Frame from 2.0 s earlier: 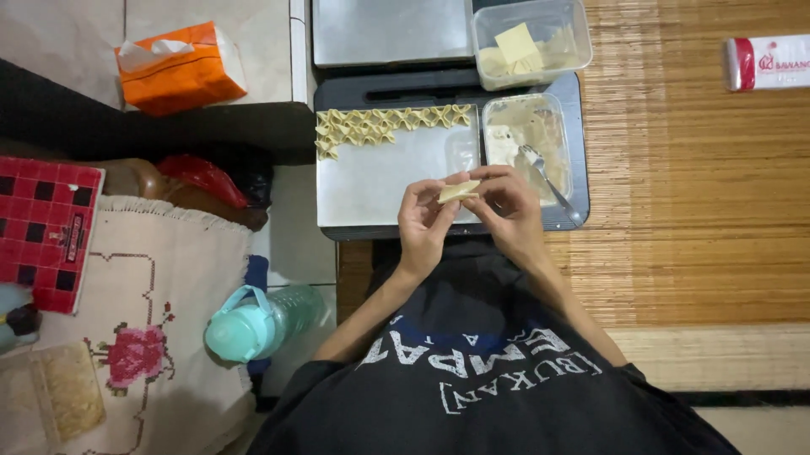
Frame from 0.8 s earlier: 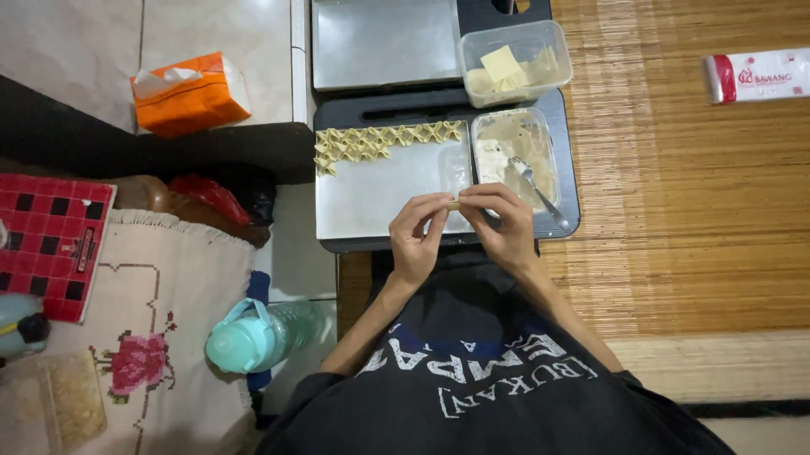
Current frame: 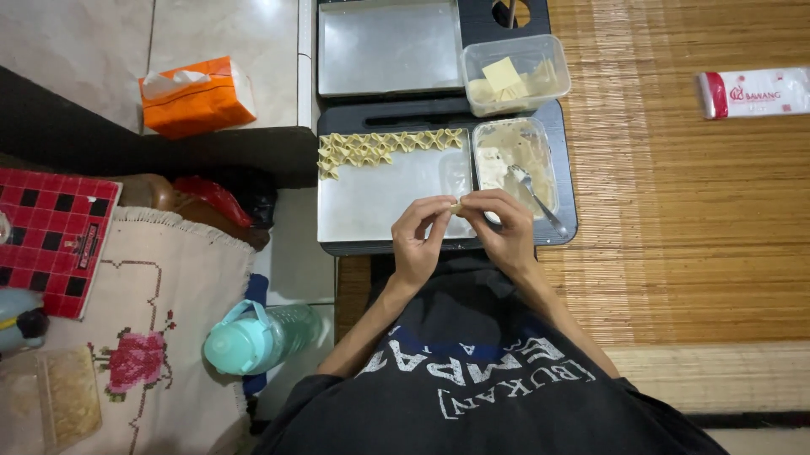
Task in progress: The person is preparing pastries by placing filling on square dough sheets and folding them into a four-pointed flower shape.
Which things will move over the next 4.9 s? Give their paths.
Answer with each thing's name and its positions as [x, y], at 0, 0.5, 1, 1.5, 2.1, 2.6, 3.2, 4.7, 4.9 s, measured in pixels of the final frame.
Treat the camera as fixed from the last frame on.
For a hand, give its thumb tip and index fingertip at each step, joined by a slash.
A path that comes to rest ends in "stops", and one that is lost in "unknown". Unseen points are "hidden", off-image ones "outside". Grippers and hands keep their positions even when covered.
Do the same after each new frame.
left hand: [450, 210]/[454, 201] [452, 211]/[452, 200] [458, 212]/[450, 193] [457, 212]/[456, 200] [465, 216]/[461, 204] [457, 212]/[461, 204] [443, 205]/[449, 206] [463, 217]/[445, 186] [459, 214]/[446, 191]

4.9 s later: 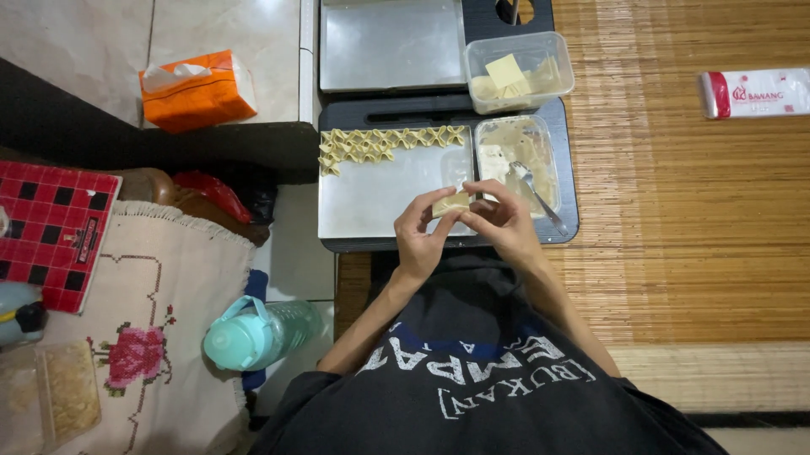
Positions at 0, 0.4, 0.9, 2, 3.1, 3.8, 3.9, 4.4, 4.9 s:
yellow dough sheet: [452, 203] [452, 203] [455, 202] [460, 189] [472, 186] [482, 190] stops
left hand: [462, 211]/[449, 188] [463, 211]/[452, 186] [459, 207]/[456, 192] [463, 195]/[457, 179] [466, 189]/[468, 176] [476, 195]/[472, 180] [476, 195]/[476, 184] stops
right hand: [459, 215]/[463, 187] [465, 208]/[465, 192] [461, 208]/[465, 191] [469, 195]/[474, 185] [485, 193]/[481, 191] [489, 195]/[491, 191] [489, 194]/[492, 191] [485, 205]/[490, 190] [482, 198]/[485, 191]

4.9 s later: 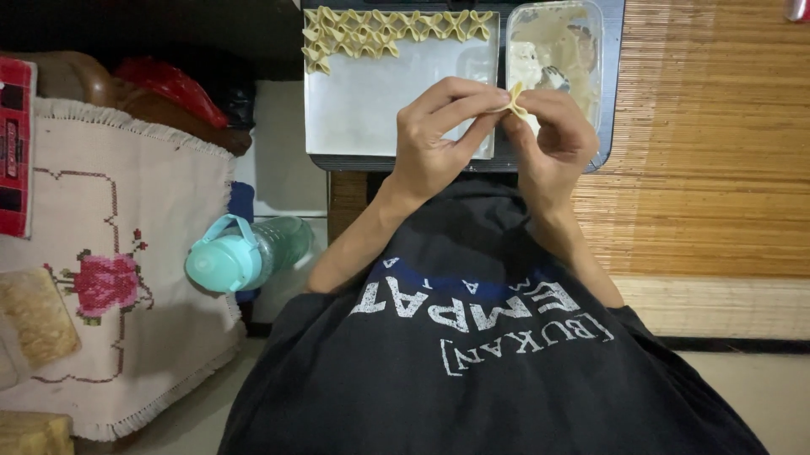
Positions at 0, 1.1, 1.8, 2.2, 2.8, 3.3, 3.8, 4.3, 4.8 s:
yellow dough sheet: [514, 102] [493, 87] [475, 109] [467, 123] [476, 99] [478, 101] [475, 100] [483, 100] [492, 112]
left hand: [503, 107]/[509, 97] [488, 115]/[491, 104] [450, 104]/[480, 89] [454, 119]/[470, 111] [459, 95]/[467, 86] [464, 100]/[471, 91] [456, 101]/[465, 91] [467, 101]/[475, 85] [484, 117]/[485, 99]
right hand: [511, 114]/[516, 103] [497, 105]/[498, 94] [494, 106]/[492, 95] [483, 115]/[485, 102] [493, 104]/[498, 90] [488, 114]/[498, 86] [493, 102]/[494, 94] [483, 117]/[492, 96] [491, 116]/[498, 99]

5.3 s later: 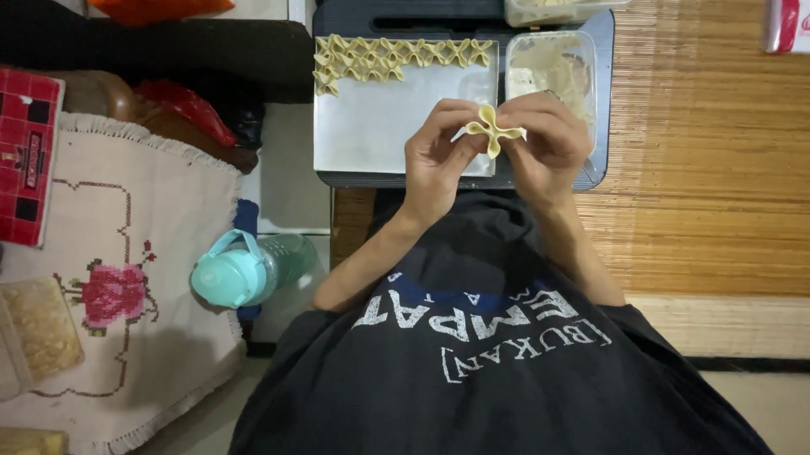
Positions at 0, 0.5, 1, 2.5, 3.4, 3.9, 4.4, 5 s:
yellow dough sheet: [492, 130] [483, 116] [489, 130] [483, 165] [489, 152] [480, 145] [484, 153] [480, 155]
left hand: [483, 132]/[484, 119] [472, 127]/[470, 115] [489, 136]/[456, 112] [483, 167]/[460, 151] [486, 153]/[458, 127] [477, 142]/[451, 122] [474, 158]/[438, 129] [476, 160]/[455, 138]
right hand: [489, 129]/[496, 121] [476, 139]/[494, 117] [494, 132]/[494, 121] [481, 165]/[483, 155] [491, 156]/[491, 140] [484, 157]/[503, 131] [485, 152]/[489, 141] [480, 155]/[482, 147]

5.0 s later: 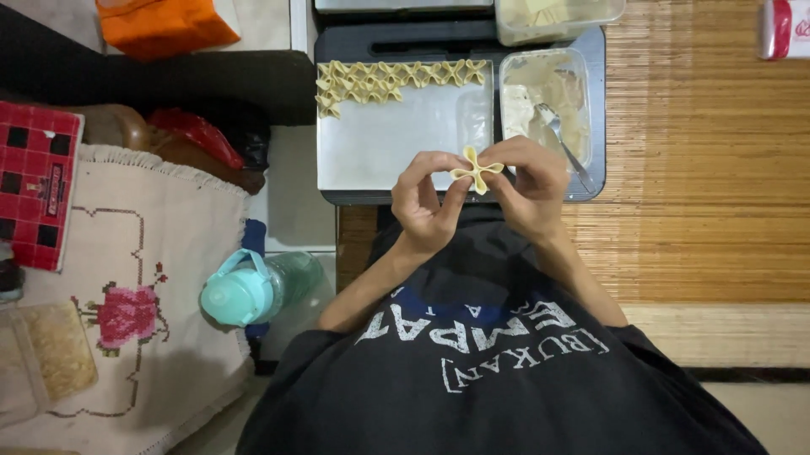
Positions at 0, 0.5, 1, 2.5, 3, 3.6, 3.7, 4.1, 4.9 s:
yellow dough sheet: [476, 171] [478, 163] [466, 152] [477, 152] [474, 160] [475, 154] [474, 155] [468, 159] [402, 125]
left hand: [472, 176]/[450, 156] [475, 169]/[453, 150] [462, 164]/[439, 148] [465, 162]/[444, 138] [469, 167]/[434, 135] [462, 165]/[433, 140] [468, 163]/[435, 134] [466, 162]/[431, 135] [365, 153]/[351, 138]
right hand: [476, 171]/[478, 163] [482, 164]/[482, 153] [461, 178]/[476, 157] [477, 154]/[481, 145] [476, 161]/[478, 152] [476, 160]/[482, 153] [475, 161]/[480, 152] [467, 162]/[468, 153] [402, 123]/[403, 123]

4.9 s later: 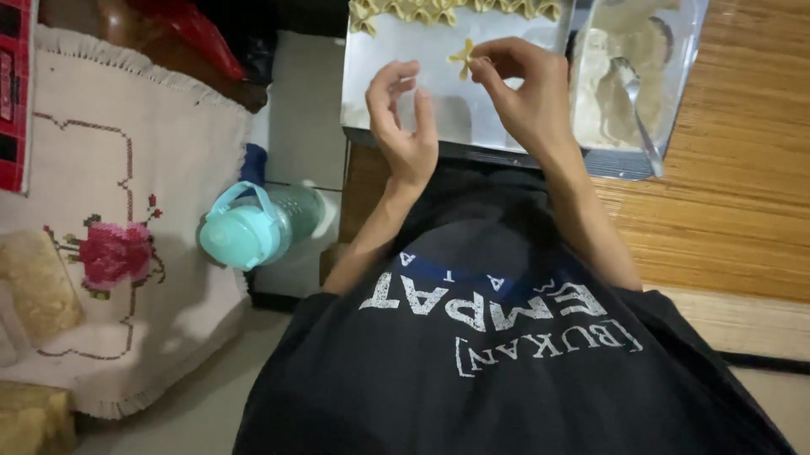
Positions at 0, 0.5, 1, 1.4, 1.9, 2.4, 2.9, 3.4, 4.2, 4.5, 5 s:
yellow dough sheet: [466, 58] [473, 18] [477, 17] [483, 15] [470, 12] stops
yellow dough sheet: outside outside outside outside outside outside outside outside [530, 73] [506, 83] [542, 97]
left hand: [418, 90]/[406, 68] [377, 79]/[356, 56] [380, 78]/[363, 54] [382, 78]/[366, 56] [392, 77]/[381, 56] [489, 90]/[489, 65] [522, 103]/[530, 84] [515, 103]/[524, 84] [508, 88]/[522, 74] [498, 81]/[515, 66] [539, 101]/[552, 78]
right hand: [472, 58]/[472, 58] [482, 6]/[487, 9] [481, 0]/outside [478, 5]/[478, 1] [511, 39]/[508, 30] outside outside outside [541, 117]/[545, 113] [649, 119]/[665, 94] [652, 172]/[662, 135]

